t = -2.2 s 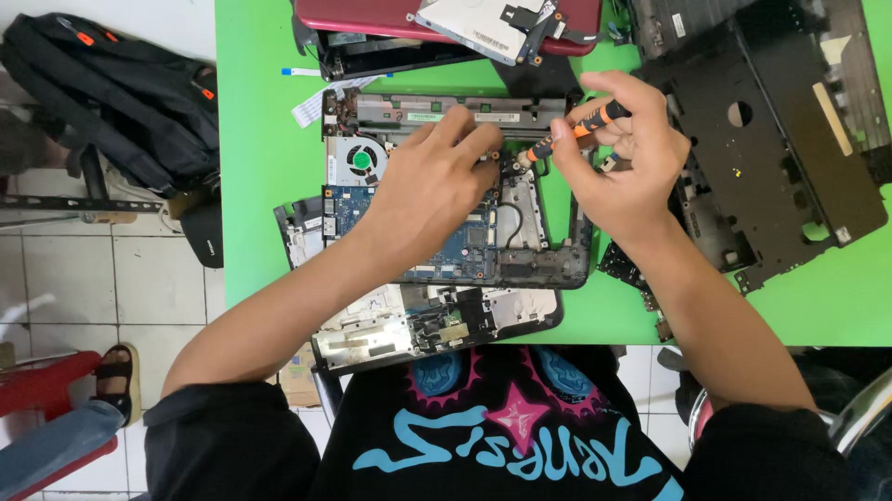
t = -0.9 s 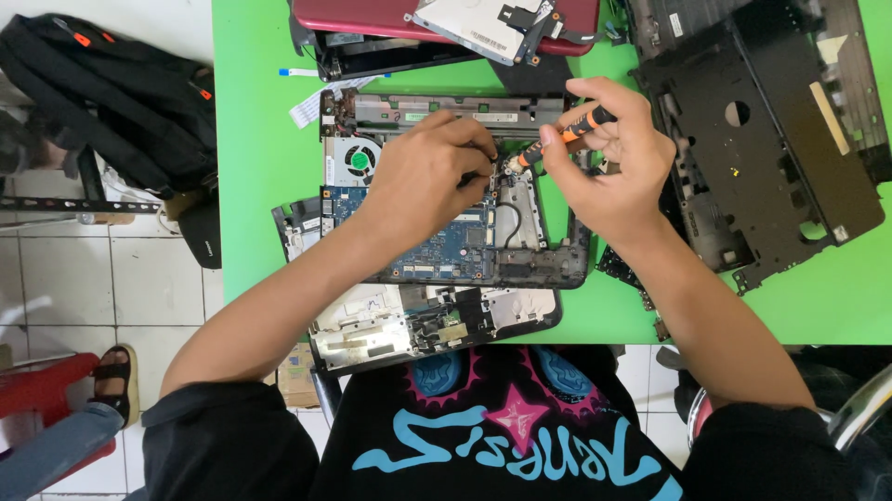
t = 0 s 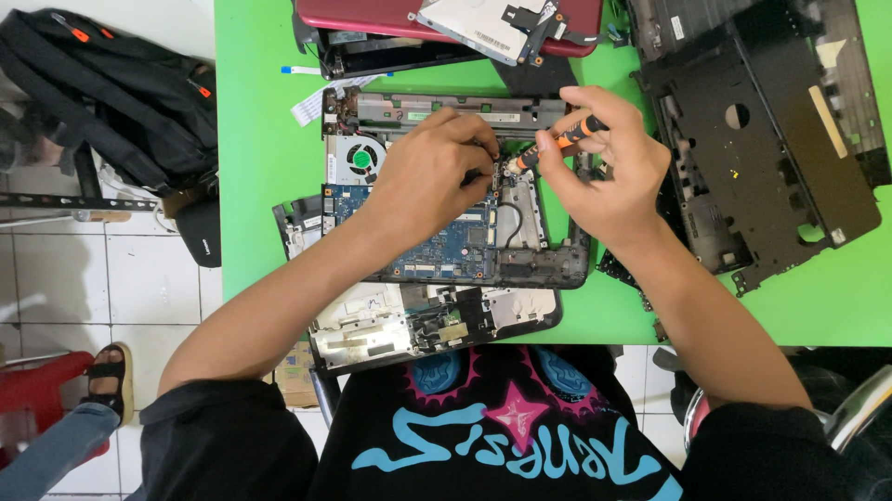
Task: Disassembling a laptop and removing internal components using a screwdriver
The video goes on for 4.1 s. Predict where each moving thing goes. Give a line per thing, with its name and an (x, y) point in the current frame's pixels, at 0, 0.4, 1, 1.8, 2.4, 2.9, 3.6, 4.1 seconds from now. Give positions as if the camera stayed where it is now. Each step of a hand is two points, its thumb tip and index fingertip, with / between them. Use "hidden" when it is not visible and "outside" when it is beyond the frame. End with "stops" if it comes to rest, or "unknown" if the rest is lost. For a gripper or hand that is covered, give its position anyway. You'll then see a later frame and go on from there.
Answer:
orange and black screwdriver: (556, 145) (552, 146) (549, 148) (535, 152) (524, 161) stops
right hand: (544, 134)/(569, 96) (539, 135)/(563, 99) (537, 133)/(560, 95) (533, 137)/(551, 97) (512, 157)/(521, 117) (513, 160)/(512, 130) (522, 156)/(522, 115) (510, 154)/(514, 113)

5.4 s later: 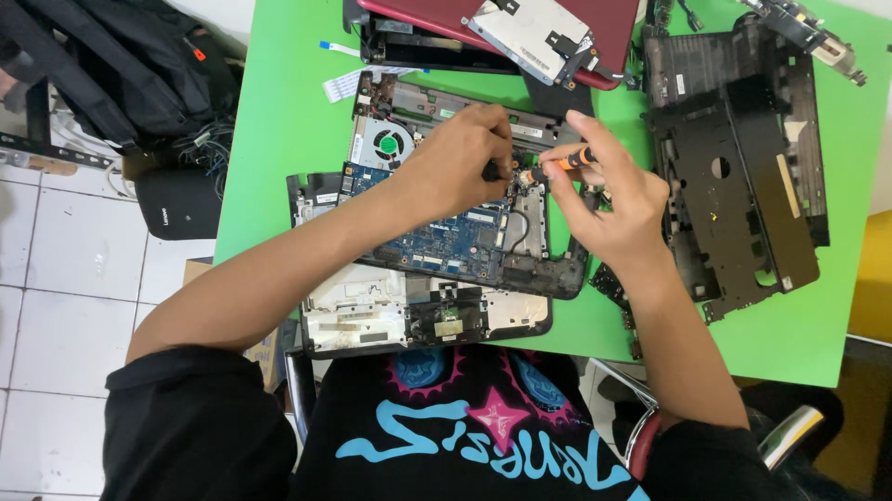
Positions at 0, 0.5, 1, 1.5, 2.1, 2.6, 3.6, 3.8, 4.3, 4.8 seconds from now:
orange and black screwdriver: (557, 167) (556, 166) (558, 166) (562, 163) (560, 160) (554, 157) (537, 154) (543, 152) (551, 149) (549, 156)
left hand: (502, 183)/(492, 179) (504, 185)/(494, 180) (504, 186)/(496, 179) (517, 155)/(548, 152) (534, 187)/(546, 157) (531, 184)/(538, 160) (532, 181)/(526, 161) (533, 186)/(534, 159) (536, 177)/(532, 156) (534, 185)/(532, 160)
right hand: (558, 161)/(574, 115) (555, 162)/(572, 113) (556, 160)/(574, 116) (551, 162)/(577, 119) (555, 161)/(571, 110) (564, 148)/(559, 106) (543, 147)/(555, 135) (535, 150)/(566, 145) (555, 153)/(579, 132) (555, 156)/(574, 148)

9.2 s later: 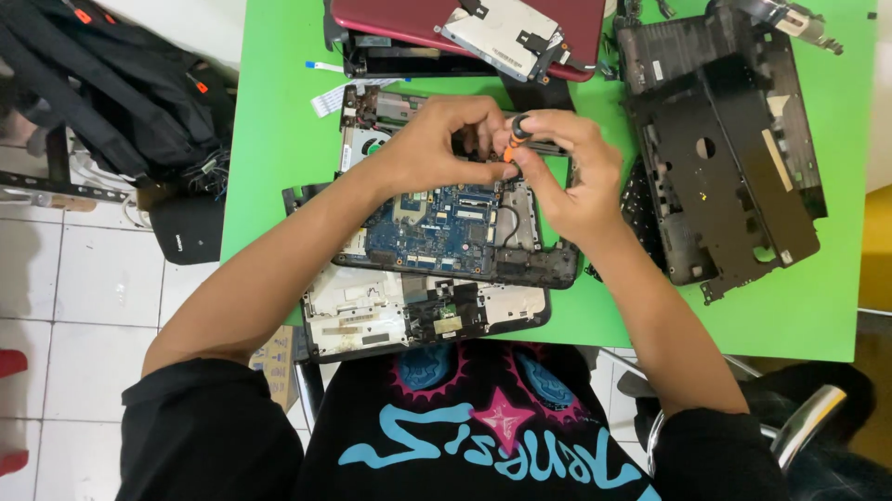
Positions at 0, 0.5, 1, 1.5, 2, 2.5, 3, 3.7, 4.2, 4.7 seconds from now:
orange and black screwdriver: (513, 145) (510, 144) (518, 138) (511, 144) (504, 142) (556, 127) (593, 98) (588, 118) (566, 134) (551, 135)
left hand: (510, 174)/(501, 149) (511, 171)/(499, 139) (506, 141)/(508, 86) (505, 136)/(508, 97) (504, 127)/(509, 95) (499, 141)/(503, 138) (493, 216)/(474, 195) (493, 181)/(484, 177) (494, 179)/(483, 172) (497, 160)/(489, 158)
right hand: (518, 148)/(530, 121) (517, 153)/(524, 124) (520, 148)/(540, 117) (525, 152)/(533, 121) (506, 160)/(520, 132) (562, 130)/(604, 88) (606, 94)/(649, 60) (599, 93)/(649, 62) (563, 134)/(611, 97) (550, 137)/(598, 100)

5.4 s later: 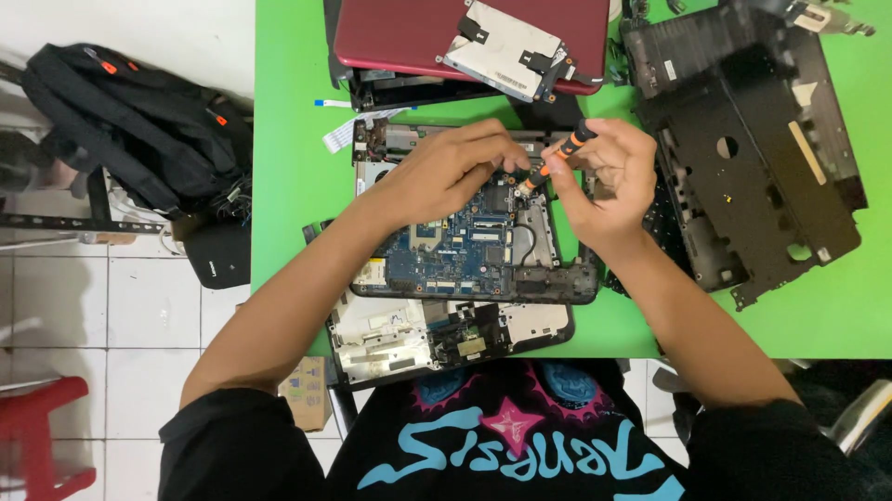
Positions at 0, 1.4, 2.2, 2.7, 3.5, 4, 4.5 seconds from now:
orange and black screwdriver: (555, 159) (530, 169) (531, 160) stops
left hand: (492, 156)/(518, 171) (522, 196)/(512, 178) (515, 190)/(511, 177) (515, 195)/(512, 177) (510, 194)/(511, 179) stops
right hand: (556, 160)/(595, 120) (525, 169)/(531, 139) (533, 158)/(543, 133) (525, 169)/(531, 139) (538, 172)/(551, 135) (530, 165)/(544, 132) (518, 171)/(537, 140)

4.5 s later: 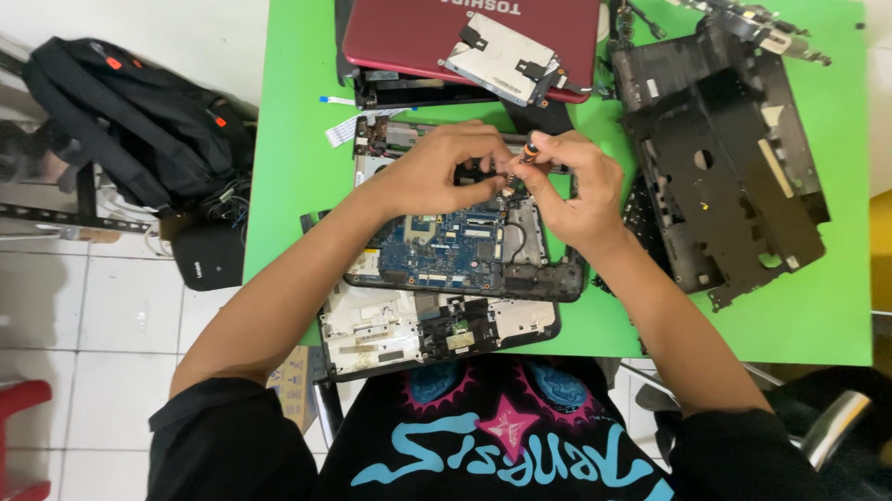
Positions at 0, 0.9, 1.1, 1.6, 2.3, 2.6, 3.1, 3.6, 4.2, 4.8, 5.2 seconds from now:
orange and black screwdriver: (524, 157) (614, 117) (614, 119) (610, 126) (655, 171) (659, 169) (664, 167) (625, 155) (659, 191) (641, 198) (626, 182)
small circuit board with metal ports: hidden hidden hidden (605, 201) (605, 201) (605, 180) (620, 147) (585, 166) (583, 168) (573, 214) (559, 180)
left hand: (505, 184)/(507, 177) (487, 205)/(486, 203) (493, 210)/(497, 200) (503, 173)/(520, 160) (532, 199)/(542, 186) (535, 204)/(533, 195) (517, 186)/(518, 181) (517, 190)/(516, 185) (529, 194)/(541, 192) (549, 244)/(560, 234) (552, 207)/(560, 205)
right hand: (512, 167)/(531, 137) (637, 101)/(673, 72) (635, 100)/(674, 71) (595, 136)/(603, 97) (636, 178)/(633, 154) (606, 210)/(628, 175) (638, 166)/(642, 160) (596, 156)/(606, 163) (605, 172)/(602, 163) (579, 192)/(559, 183) (566, 190)/(560, 187)

